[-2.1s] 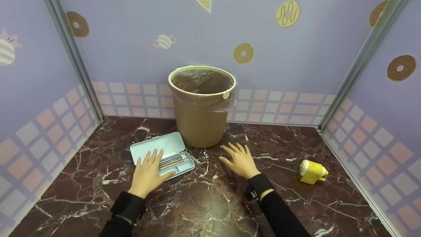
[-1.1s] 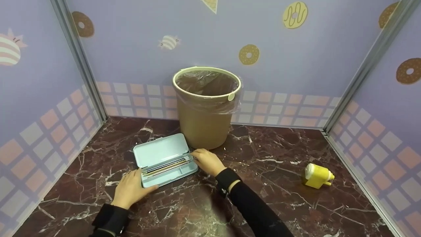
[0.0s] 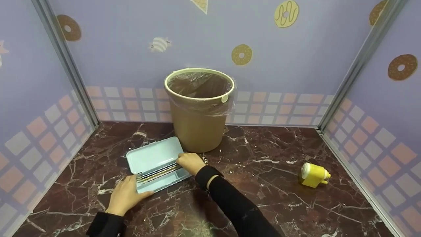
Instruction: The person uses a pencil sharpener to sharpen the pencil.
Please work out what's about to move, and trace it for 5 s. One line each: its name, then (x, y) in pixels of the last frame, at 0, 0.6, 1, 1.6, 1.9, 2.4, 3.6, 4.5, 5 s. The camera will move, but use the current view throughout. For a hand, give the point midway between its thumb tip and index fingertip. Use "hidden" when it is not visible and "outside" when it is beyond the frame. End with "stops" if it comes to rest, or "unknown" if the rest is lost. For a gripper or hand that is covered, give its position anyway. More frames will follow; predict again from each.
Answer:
black pencil: (159, 171) (159, 171) (159, 171) (159, 171) (157, 169) (157, 169) (171, 163) (208, 166) (229, 167)
right hand: (179, 162) (180, 161) (180, 161) (178, 159) (177, 159) (176, 160) (191, 156) (215, 174) (226, 182)

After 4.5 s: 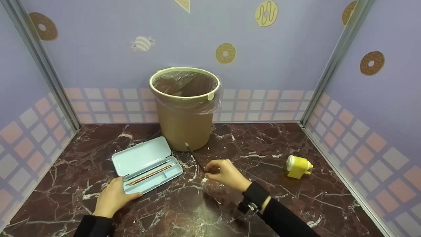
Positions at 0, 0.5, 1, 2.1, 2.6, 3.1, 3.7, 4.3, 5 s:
black pencil: (196, 160) (216, 160) (221, 162) (219, 166) (220, 167) (218, 170) (217, 174) (220, 176) (219, 178)
left hand: (131, 183) (131, 183) (137, 179) (218, 171) (218, 172) (211, 175) (197, 176) (203, 177) (201, 178)
right hand: (204, 171) (215, 178) (218, 181) (217, 185) (217, 185) (225, 177) (229, 174) stops

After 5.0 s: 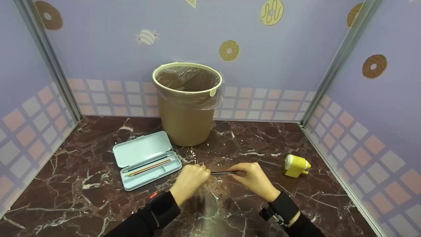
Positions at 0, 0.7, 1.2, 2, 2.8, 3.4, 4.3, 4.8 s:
black pencil: (218, 172) (215, 173) (215, 175) (212, 179) (210, 180) stops
yellow hand-crank pencil sharpener: (297, 166) (297, 166) (297, 166) (297, 166) (296, 165) (286, 167) (248, 182) (244, 185)
left hand: (200, 173) (198, 172) (197, 174) (190, 178) (188, 179) stops
right hand: (227, 171) (230, 171) (230, 173) (280, 158) (291, 161) (283, 163) (246, 178) (241, 182)

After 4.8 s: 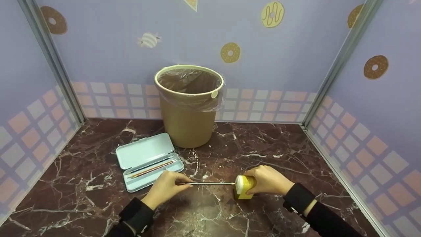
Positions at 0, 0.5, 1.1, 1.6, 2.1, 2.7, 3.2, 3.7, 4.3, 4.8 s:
black pencil: (211, 183) (212, 185) (211, 187) (211, 187) (211, 187) (211, 187) (210, 187) (209, 188) (204, 187) (199, 190)
yellow hand-crank pencil sharpener: (246, 186) (243, 189) (241, 190) (241, 190) (240, 190) (238, 190) (234, 191) (233, 191) (230, 191) (217, 192)
left hand: (190, 182) (192, 183) (191, 185) (191, 185) (191, 185) (191, 186) (192, 186) (191, 187) (199, 186) (208, 190)
right hand: (243, 184) (241, 186) (238, 187) (237, 188) (236, 187) (234, 187) (231, 187) (229, 187) (226, 187) (213, 188)

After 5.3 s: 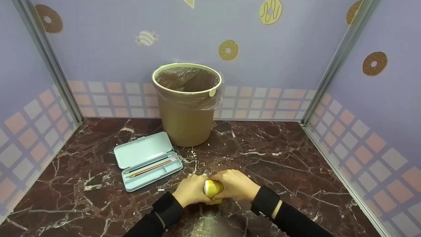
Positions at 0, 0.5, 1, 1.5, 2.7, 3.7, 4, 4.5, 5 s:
right hand: (210, 187) (210, 186) (220, 188) (225, 187) (228, 199) (228, 176) (227, 174) (225, 173) (227, 186)

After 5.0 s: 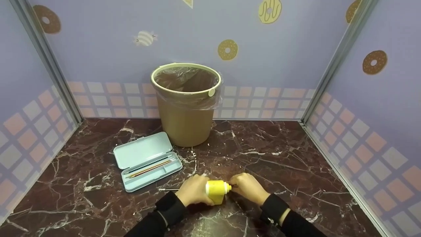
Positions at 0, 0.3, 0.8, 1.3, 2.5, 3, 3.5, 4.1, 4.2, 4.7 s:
right hand: (226, 185) (228, 191) (226, 195) (226, 198) (229, 202) (230, 196) (230, 193) (231, 187) (230, 185) (228, 176)

